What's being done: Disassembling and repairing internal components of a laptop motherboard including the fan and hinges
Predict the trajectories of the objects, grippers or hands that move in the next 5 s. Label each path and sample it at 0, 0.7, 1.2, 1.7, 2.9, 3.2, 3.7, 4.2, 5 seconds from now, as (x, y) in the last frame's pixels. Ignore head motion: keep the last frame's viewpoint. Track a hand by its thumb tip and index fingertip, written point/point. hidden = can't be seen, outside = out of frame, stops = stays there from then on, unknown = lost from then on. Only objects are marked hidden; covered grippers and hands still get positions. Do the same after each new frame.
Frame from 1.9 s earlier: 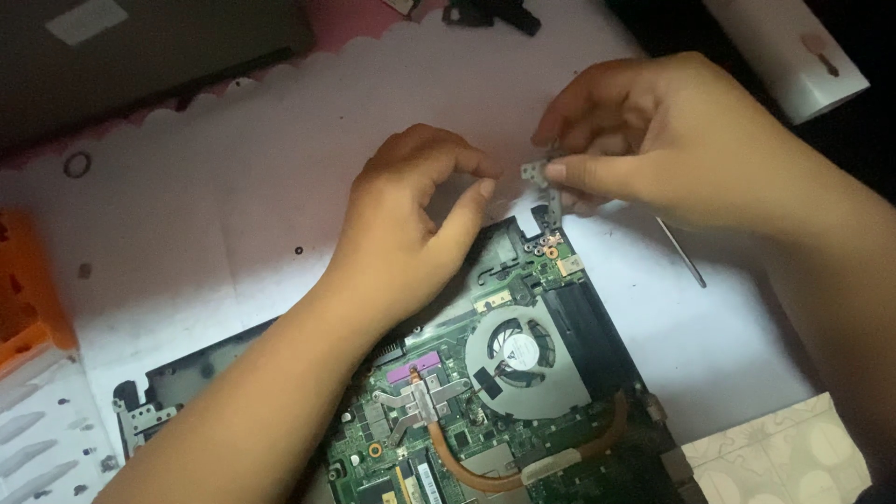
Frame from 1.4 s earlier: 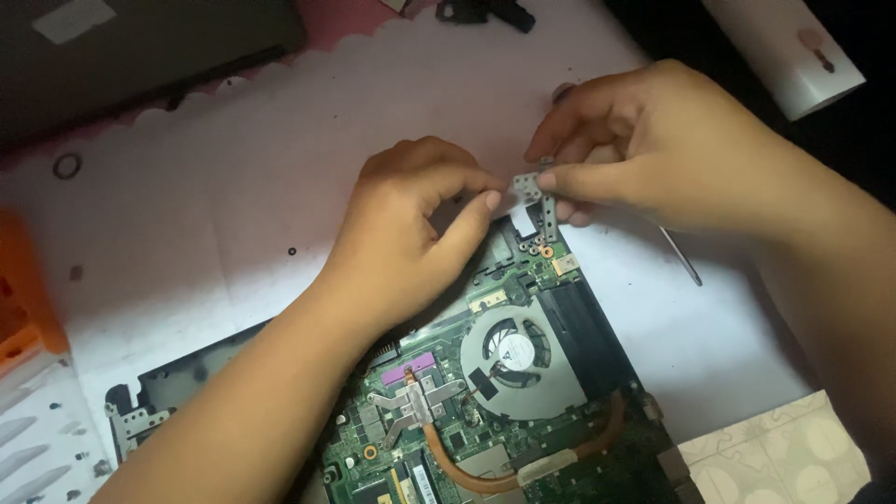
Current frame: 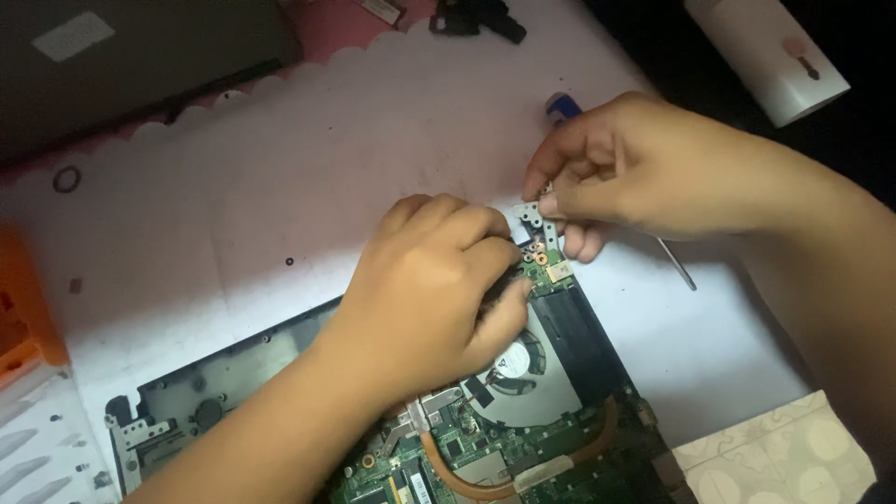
small metal laptop hinge: (540, 221) (533, 226) (536, 224) (540, 221) (537, 226) (533, 225) (531, 231) stops
left hand: (527, 285)/(501, 271) (497, 251)/(506, 207) (500, 254)/(512, 215) (504, 252)/(512, 204) (572, 344)/(502, 307) (569, 333)/(509, 285) (561, 332)/(506, 297) (559, 328)/(507, 293) (565, 328)/(512, 271)
right hand: (541, 200)/(524, 206) (529, 196)/(523, 206) (540, 202)/(531, 211) (544, 195)/(528, 214) (522, 203)/(532, 226) (519, 204)/(528, 228) (517, 217)/(534, 238) (516, 223)/(532, 243) (517, 229)/(534, 242)

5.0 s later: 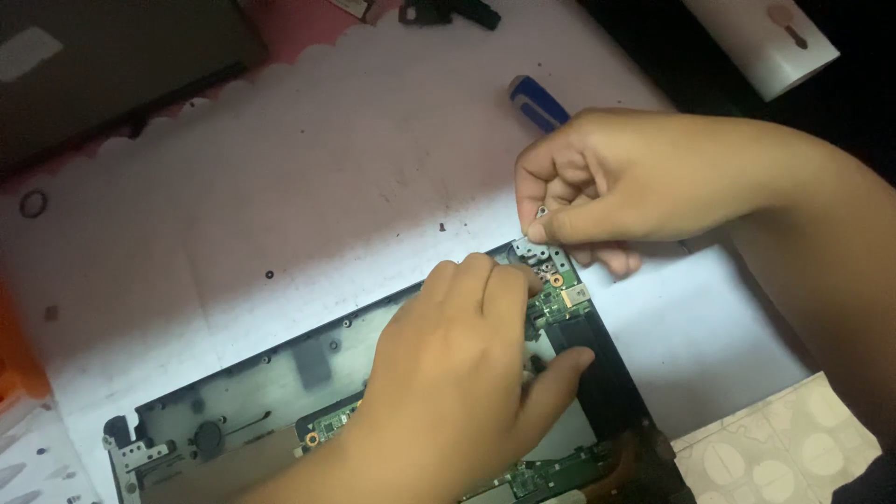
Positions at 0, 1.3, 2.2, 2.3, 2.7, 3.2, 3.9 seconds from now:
small metal laptop hinge: (545, 253) (550, 233) (565, 232) (566, 228) (573, 253) (570, 254) (562, 255)
right hand: (529, 243)/(548, 258) (542, 211)/(544, 235) (550, 208)/(556, 224) (555, 208)/(557, 220) (570, 236)/(565, 247) (553, 238)/(568, 253) (571, 242)/(542, 241)

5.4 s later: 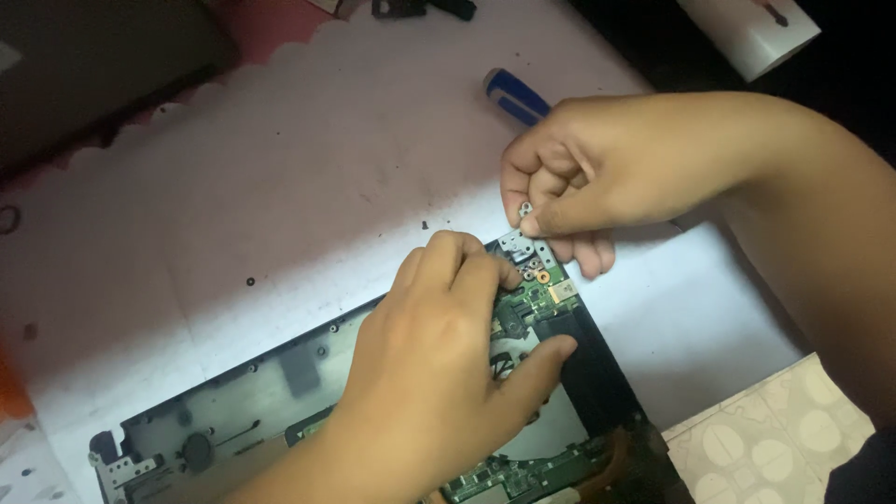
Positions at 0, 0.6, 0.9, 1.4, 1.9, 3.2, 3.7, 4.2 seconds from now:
small metal laptop hinge: (532, 246) (564, 214) (574, 218) (600, 226) stops
blue-handled screwdriver: (526, 105) (526, 105) (526, 105) (526, 105) (526, 105) (623, 110) (637, 70) (647, 42)
left hand: (565, 351)/(510, 283) (567, 352)/(514, 289) (567, 353)/(508, 267) (568, 361)/(503, 272) (285, 216)/(308, 210) (314, 279)/(311, 247) outside outside
right hand: (521, 231)/(536, 249) (578, 176)/(561, 193) (578, 182)/(582, 205) (594, 150)/(614, 112) (605, 188)/(647, 152) (625, 112)/(637, 130) unknown

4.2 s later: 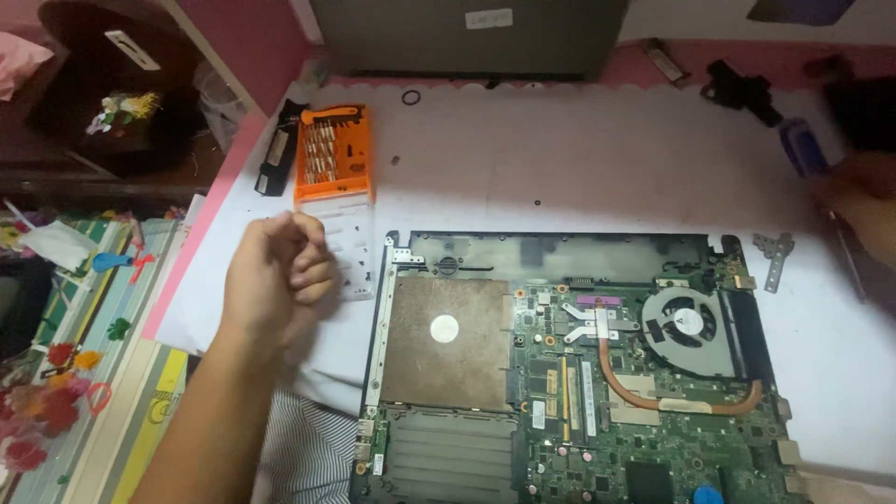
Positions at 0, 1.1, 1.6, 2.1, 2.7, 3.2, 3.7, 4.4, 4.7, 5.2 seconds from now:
blue-handled screwdriver: (822, 189) (774, 204) (792, 193) (802, 170) (790, 175) (792, 177) (828, 165) (865, 218) outside (883, 277)
orange screwdriver bit case with clear lid: (333, 199) (416, 154) (517, 139) (558, 190) stops
left hand: (306, 231)/(315, 242) (509, 204)/(451, 193) (656, 176)/(593, 149) (548, 105)/(587, 82) (565, 166)/(646, 136) (577, 161)/(636, 131) (582, 385)/(605, 267) (581, 351)/(595, 272) stops
right hand: (812, 181)/(821, 206) (766, 198)/(764, 207) (779, 187)/(779, 203) (792, 165)/(789, 183) (777, 171)/(775, 185) (788, 169)/(783, 183) (821, 168)/(818, 159) (858, 208)/(855, 191) (885, 235)/(893, 222) (894, 248)/outside

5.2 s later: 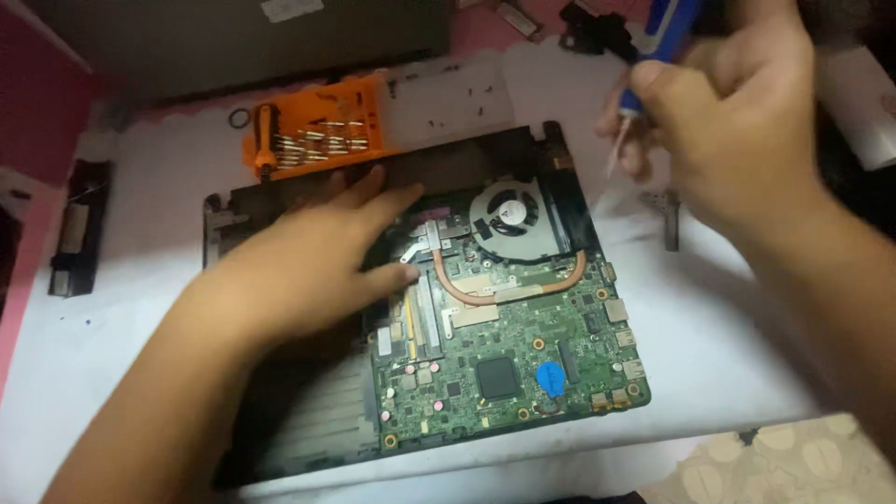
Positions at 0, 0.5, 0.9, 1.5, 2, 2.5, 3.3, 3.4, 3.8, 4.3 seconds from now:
blue-handled screwdriver: (633, 101) (688, 148) (678, 193) (674, 202) (676, 225) (692, 269) (667, 248) (662, 249) (666, 225) (650, 218)
left hand: (415, 274)/(418, 186) (460, 291)/(458, 192) stops
right hand: (647, 73)/(689, 1) (745, 72)/(723, 61) (683, 116)/(706, 109) (696, 114)/(722, 93) (691, 214)/(718, 147) (707, 269)/(760, 270) (653, 278)/(651, 219) (654, 281)/(642, 217) (678, 302)/(681, 103) (683, 239)/(606, 187)

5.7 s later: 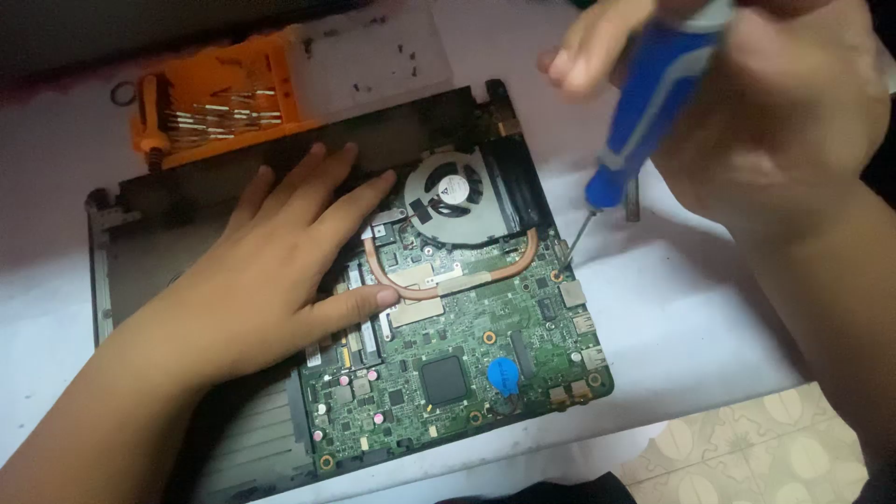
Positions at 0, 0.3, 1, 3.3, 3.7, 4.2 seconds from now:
blue-handled screwdriver: (613, 171) (600, 177) (599, 168) (649, 63) (647, 48) (599, 13)
open laptop base with motherboard and fan: (332, 286) (332, 286) (332, 286) (352, 293) (366, 286) (356, 312)
left hand: (396, 297)/(389, 175) (396, 297)/(389, 174) (397, 297)/(390, 173) (467, 302)/(415, 159) (530, 242)/(485, 136) (524, 259)/(463, 126)
right hand: (769, 4)/(662, 23) (748, 26)/(651, 16) (675, 75)/outside outside outside outside

